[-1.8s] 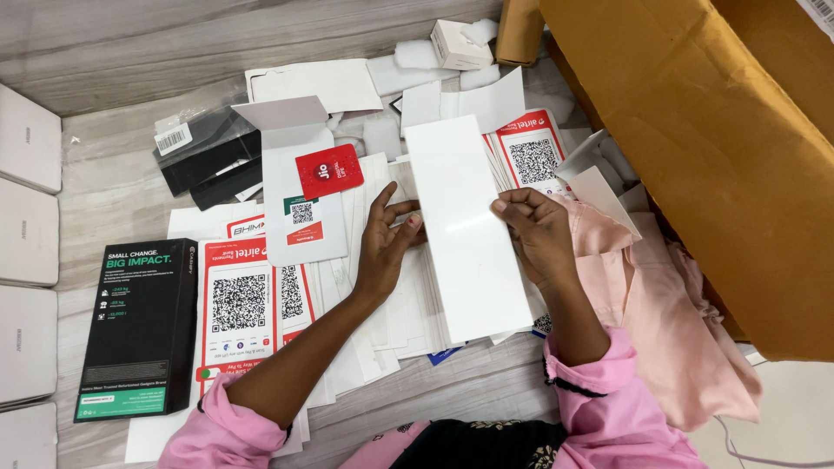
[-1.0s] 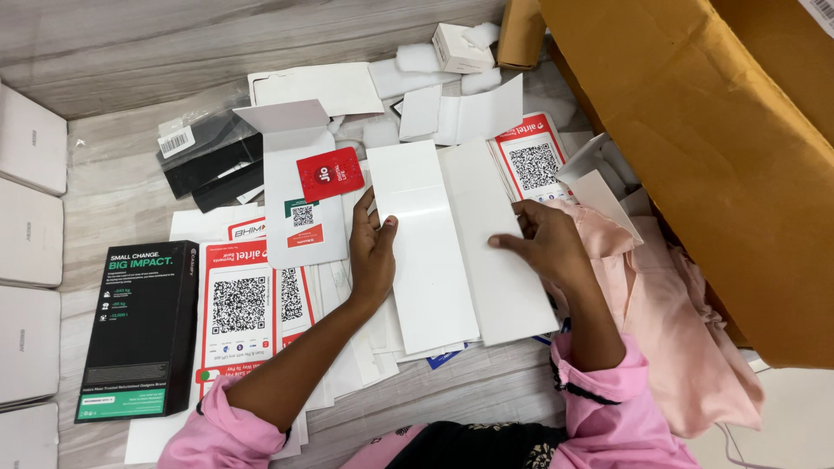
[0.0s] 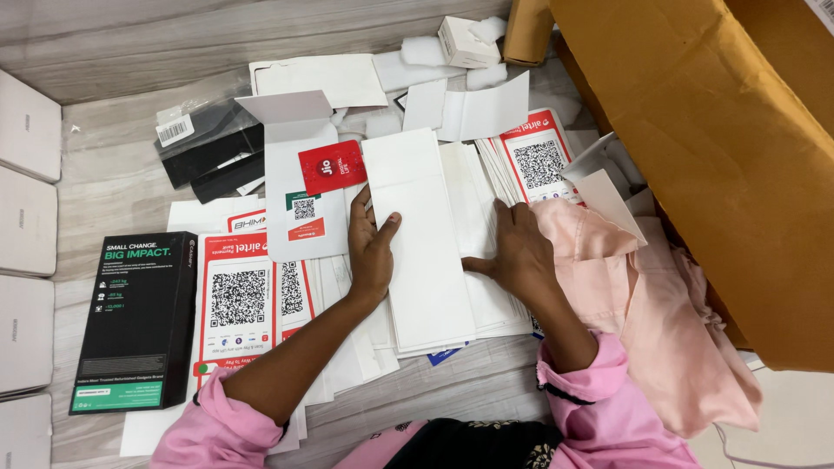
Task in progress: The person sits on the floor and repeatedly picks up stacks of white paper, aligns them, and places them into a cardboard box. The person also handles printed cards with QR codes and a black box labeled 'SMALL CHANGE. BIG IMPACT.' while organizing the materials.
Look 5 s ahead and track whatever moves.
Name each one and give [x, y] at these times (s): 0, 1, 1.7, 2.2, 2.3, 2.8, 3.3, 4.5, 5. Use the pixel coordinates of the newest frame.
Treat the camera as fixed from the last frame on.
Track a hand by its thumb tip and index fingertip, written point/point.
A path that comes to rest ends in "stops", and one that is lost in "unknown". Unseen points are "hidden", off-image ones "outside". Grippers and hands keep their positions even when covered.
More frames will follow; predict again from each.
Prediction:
off-white paper sheet: [480, 234] [482, 234] [479, 233] [492, 226] [494, 225] [512, 211] [508, 228] hidden hidden
white paper sheet: hidden hidden hidden hidden hidden hidden hidden [484, 231] [511, 221]
right hand: [464, 267]/[501, 201] [475, 240]/[498, 221] [466, 253]/[503, 214] [498, 231]/[509, 203] [505, 228]/[521, 213] [533, 210]/[535, 205] [531, 213]/[536, 214] [482, 271]/[512, 207] [496, 249]/[560, 177]

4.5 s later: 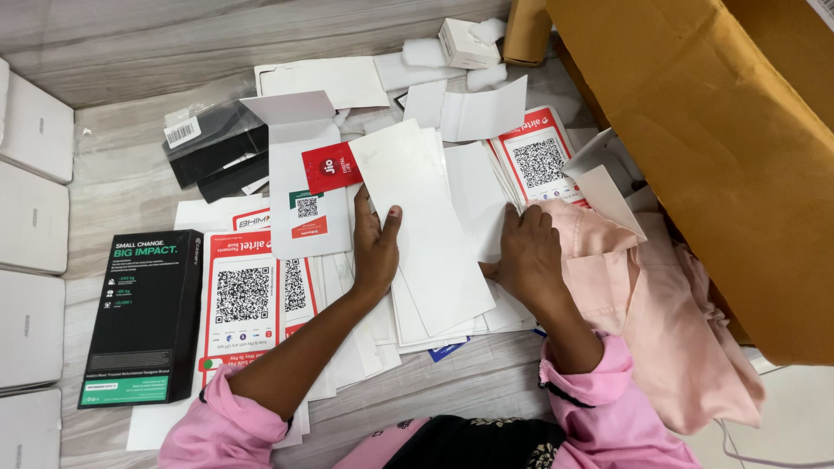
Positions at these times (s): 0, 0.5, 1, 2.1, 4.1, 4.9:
stack of white paper sheets: [421, 232] [425, 232] [437, 233] [518, 140] outside outside
white paper sheet: [485, 228] [512, 217] hidden hidden hidden hidden
left hand: [398, 207]/[374, 179] [398, 209]/[379, 183] [425, 213]/[396, 177] [513, 142]/[535, 93] outside outside
right hand: [483, 268]/[513, 204] [497, 245]/[560, 173] [444, 250]/[480, 195] [447, 233]/[541, 167] outside outside

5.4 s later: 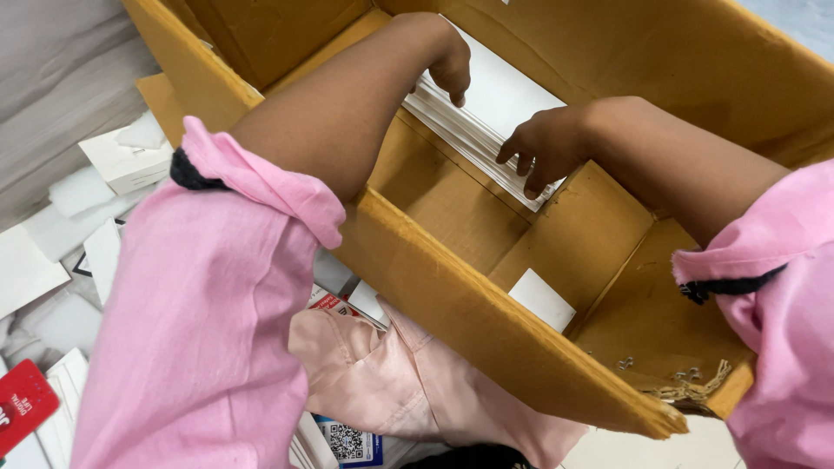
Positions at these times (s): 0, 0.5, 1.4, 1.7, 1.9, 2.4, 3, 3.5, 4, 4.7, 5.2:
stack of white paper sheets: [502, 98] [486, 114] [486, 114] hidden hidden hidden hidden hidden hidden hidden hidden
stack of white paper sheets: hidden hidden hidden hidden hidden [201, 387] [217, 397] [210, 371] [141, 428] stops
white paper sheet: hidden hidden hidden hidden hidden hidden hidden hidden [241, 382] [250, 340] hidden
right hand: [540, 194]/[502, 158] [523, 172]/[502, 137] [260, 357]/[219, 302] [188, 410]/[205, 330] [170, 442]/[176, 357] [173, 436]/[172, 392] [182, 430]/[183, 387] [208, 349]/[213, 327] [225, 411]/[236, 330] [254, 316]/[258, 300] [197, 392]/[206, 354]

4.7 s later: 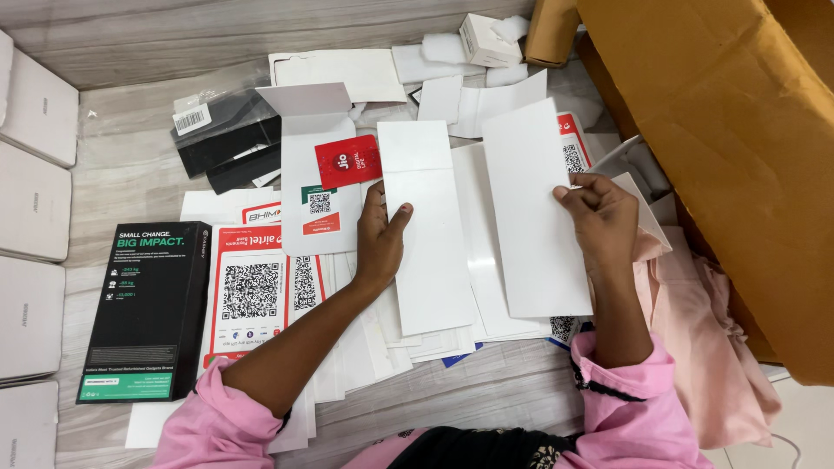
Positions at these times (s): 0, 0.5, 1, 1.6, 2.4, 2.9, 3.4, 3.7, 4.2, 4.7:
white paper sheet: hidden hidden hidden hidden hidden hidden hidden hidden [498, 251] [538, 203]
left hand: [409, 206]/[399, 180] [427, 211]/[402, 181] [417, 206]/[400, 183] [430, 214]/[398, 179] [408, 202]/[392, 179] stops
right hand: [554, 193]/[560, 182] [482, 225]/[496, 200] [492, 238]/[523, 212] [486, 211]/[488, 194] [470, 252]/[519, 221] [471, 253]/[505, 182] [464, 214]/[497, 158] [463, 205]/[490, 150] [463, 251]/[492, 184] [551, 173]/[555, 164]

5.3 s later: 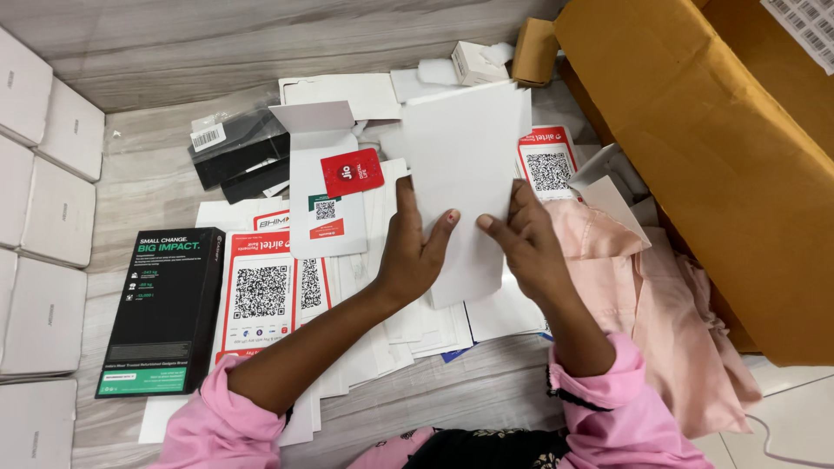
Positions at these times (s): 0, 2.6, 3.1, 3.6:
stack of white paper sheets: [463, 189] hidden outside outside

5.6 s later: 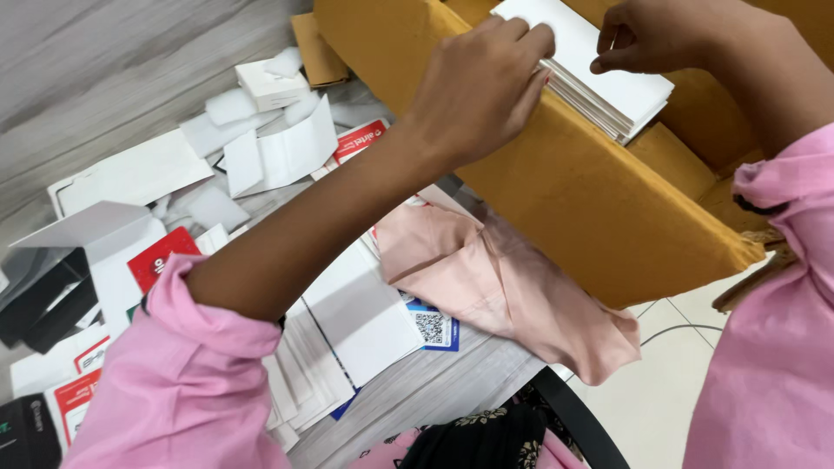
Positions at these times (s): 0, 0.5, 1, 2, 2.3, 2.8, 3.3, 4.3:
glossy white paper sheet: [358, 306] [358, 306] [358, 306] [330, 250] [285, 279] [280, 276] [273, 274] [280, 267]
white paper sheet: hidden hidden hidden hidden [331, 291] [331, 291] [323, 287] [287, 221]
left hand: [550, 70]/[538, 55] [322, 209]/[323, 196] [262, 247]/[248, 228] [253, 248]/[235, 230] [252, 250]/[232, 230] [243, 249]/[228, 232] [234, 248]/[219, 237] [231, 244]/[222, 234]
right hand: [599, 69]/[616, 50] [385, 183]/[389, 152] [297, 285]/[315, 218] [327, 213]/[331, 206] [302, 240]/[303, 229] [328, 288]/[324, 226] [316, 285]/[331, 259] [333, 197]/[338, 191]

